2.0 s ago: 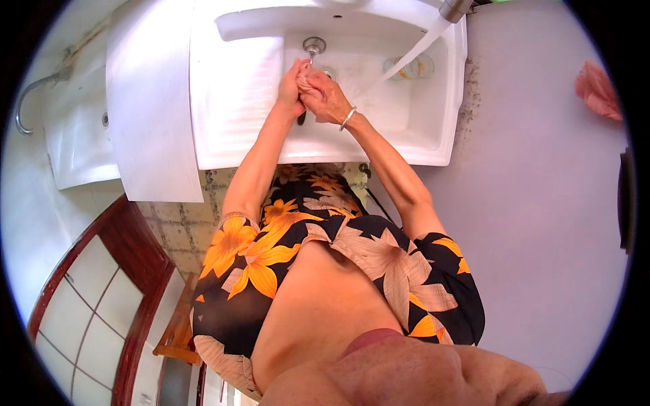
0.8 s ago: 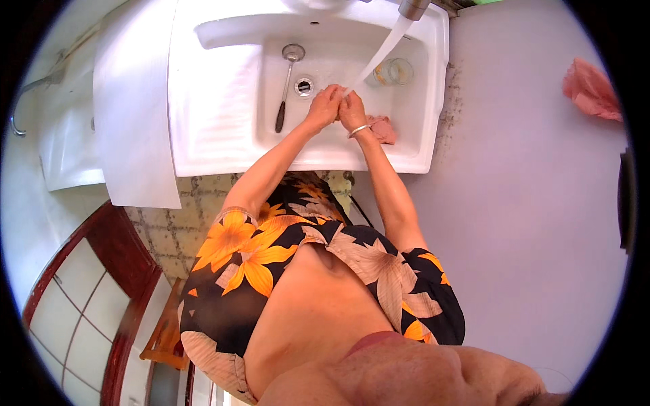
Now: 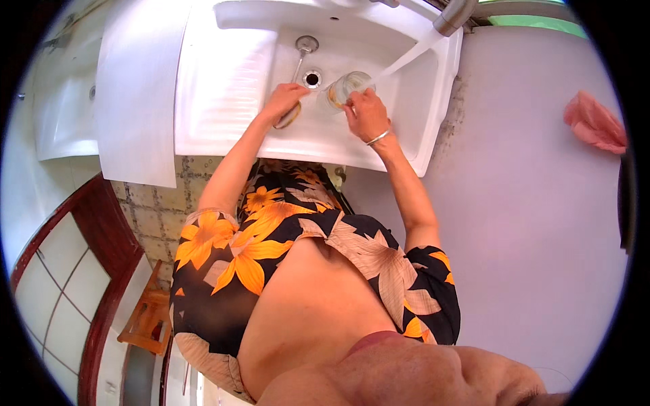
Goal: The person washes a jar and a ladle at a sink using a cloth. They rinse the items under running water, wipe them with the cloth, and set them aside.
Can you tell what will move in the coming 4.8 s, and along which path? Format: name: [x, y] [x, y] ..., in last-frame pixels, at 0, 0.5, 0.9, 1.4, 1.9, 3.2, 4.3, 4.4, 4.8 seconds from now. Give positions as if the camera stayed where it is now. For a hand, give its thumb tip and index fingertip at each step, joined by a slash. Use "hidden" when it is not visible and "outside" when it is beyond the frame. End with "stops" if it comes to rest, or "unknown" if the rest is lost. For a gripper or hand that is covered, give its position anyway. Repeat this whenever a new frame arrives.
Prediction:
clear glass jar with orange label: [350, 89] [344, 90] [371, 103] [376, 106] [352, 121] [217, 118] [69, 197] [71, 187] [83, 161]
gold jar lid with white inside: [288, 116] [313, 131] [305, 132] [277, 127] [266, 130] [226, 137] [154, 128] [157, 129] [153, 148]
left hand: [313, 94]/[308, 94] [338, 126]/[332, 91] [339, 119]/[328, 97] [292, 106]/[286, 111] [265, 106]/[260, 118] [163, 170]/[173, 163] [95, 179]/[97, 167] [97, 178]/[99, 166] [92, 181]/[96, 176]
right hand: [349, 109]/[354, 106] [341, 111]/[365, 94] [348, 111]/[376, 88] [351, 106]/[382, 85] [337, 118]/[375, 85] [207, 139]/[201, 89] [69, 224]/[28, 213] [70, 213]/[30, 205] [79, 193]/[40, 179]

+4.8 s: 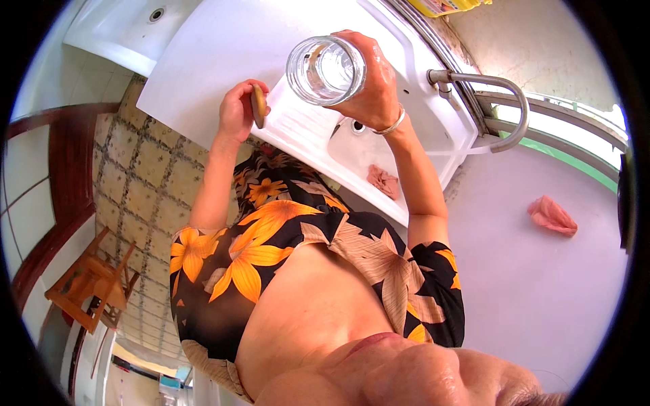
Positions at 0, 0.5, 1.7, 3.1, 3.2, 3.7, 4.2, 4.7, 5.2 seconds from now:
clear glass jar with orange label: [327, 70] [370, 90] [317, 3] [367, 8] stops
gold jar lid with white inside: [258, 106] [301, 133] [261, 118] [291, 49] stops
metal ladle with black handle: [336, 128] [336, 128] [336, 128] [358, 112] [367, 114] [410, 134] [409, 136] [429, 166] [444, 153]
pink dishcloth: [384, 182] [384, 182] [384, 182] [384, 171] [388, 173] [378, 137] [387, 161] [400, 145] [394, 142]
left hand: [249, 85]/[265, 85] [322, 100]/[334, 75] [250, 109]/[252, 108] [364, 134]/[360, 124] [368, 133]/[364, 124] [422, 147]/[413, 158] [414, 150]/[401, 147] [416, 173]/[407, 169] [418, 152]/[419, 160]
right hand: [318, 89]/[341, 35] [366, 112]/[374, 62] [296, 3]/outside [398, 165]/[407, 165] [400, 166]/[410, 167] [412, 138]/[411, 137] [424, 160]/[422, 157] [426, 148]/[424, 147] [432, 144]/[429, 141]

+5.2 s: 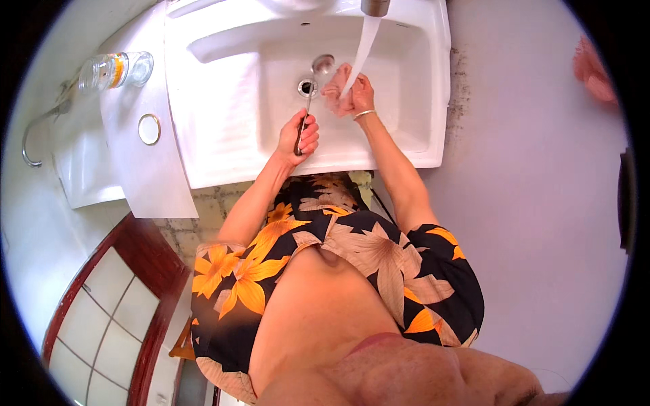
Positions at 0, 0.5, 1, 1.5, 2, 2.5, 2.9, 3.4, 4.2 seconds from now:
metal ladle with black handle: [309, 104] [312, 72] [322, 72] stops
pink dishcloth: [339, 90] [350, 106] [309, 110] [348, 100] [355, 104] [347, 103] [347, 102] [338, 95] [278, 138]
left hand: [307, 114]/[311, 127] [303, 95]/[299, 97] [324, 86]/[335, 85] [312, 80]/[319, 84] [335, 89]/[341, 98] [327, 95]/[333, 91] [336, 91]/[341, 103] [307, 87]/[313, 90] [296, 104]/[302, 105]
right hand: [350, 74]/[347, 70] [350, 100]/[356, 95] [327, 92]/[338, 81] [394, 106]/[400, 99] [350, 95]/[356, 87] [340, 88]/[350, 82] [342, 102]/[352, 92] [358, 93]/[366, 83] [329, 123]/[321, 112]

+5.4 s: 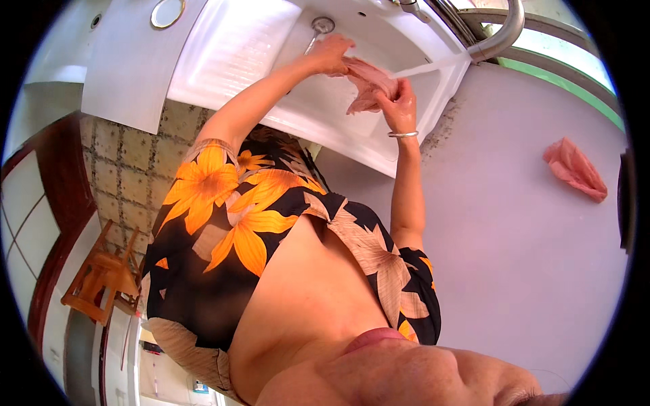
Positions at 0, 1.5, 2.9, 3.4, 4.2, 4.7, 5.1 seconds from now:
pink dishcloth: [370, 84] [347, 80] [420, 113] [378, 91] [333, 79] [321, 68] [151, 41]
left hand: [344, 65]/[346, 51] [357, 69]/[360, 74] [420, 90]/[444, 134] [404, 95]/[394, 94] [343, 90]/[331, 82] [322, 89]/[307, 61] [151, 51]/[146, 35]
right hand: [375, 92]/[385, 86] [415, 16]/[406, 13] [494, 96]/[468, 48] [439, 45]/[419, 76] [336, 55]/[334, 69] [344, 50]/[329, 74] [388, 13]/[387, 14]

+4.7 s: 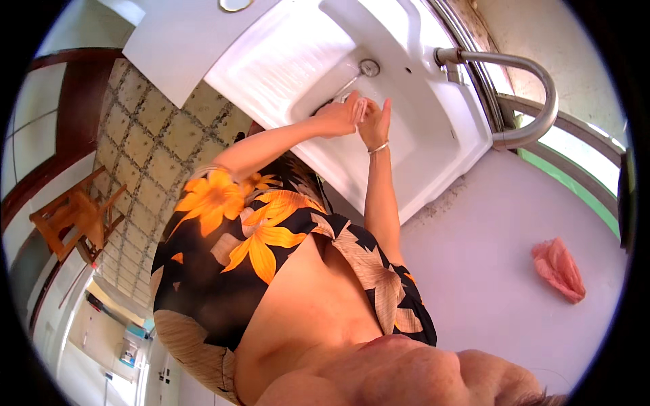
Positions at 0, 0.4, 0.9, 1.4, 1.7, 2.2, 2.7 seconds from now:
clear glass jar with orange label: hidden hidden outside outside outside outside [280, 32]
gold jar lid with white inside: [236, 4] [236, 4] outside [225, 2] [197, 21] [120, 76] [162, 240]
metal ladle with black handle: [348, 85] [348, 85] [331, 66] outside hidden hidden [200, 181]
pink dishcloth: [360, 110] [226, 14] outside outside [128, 13] [64, 109] [149, 259]
left hand: [354, 128]/[349, 98] [223, 23]/[225, 6] outside outside [134, 13]/[141, 1] [66, 99]/[69, 83] [143, 255]/[144, 253]
right hand: [387, 101]/[365, 118] [438, 82]/[437, 83] [305, 77]/[321, 81] outside/[298, 7] unknown

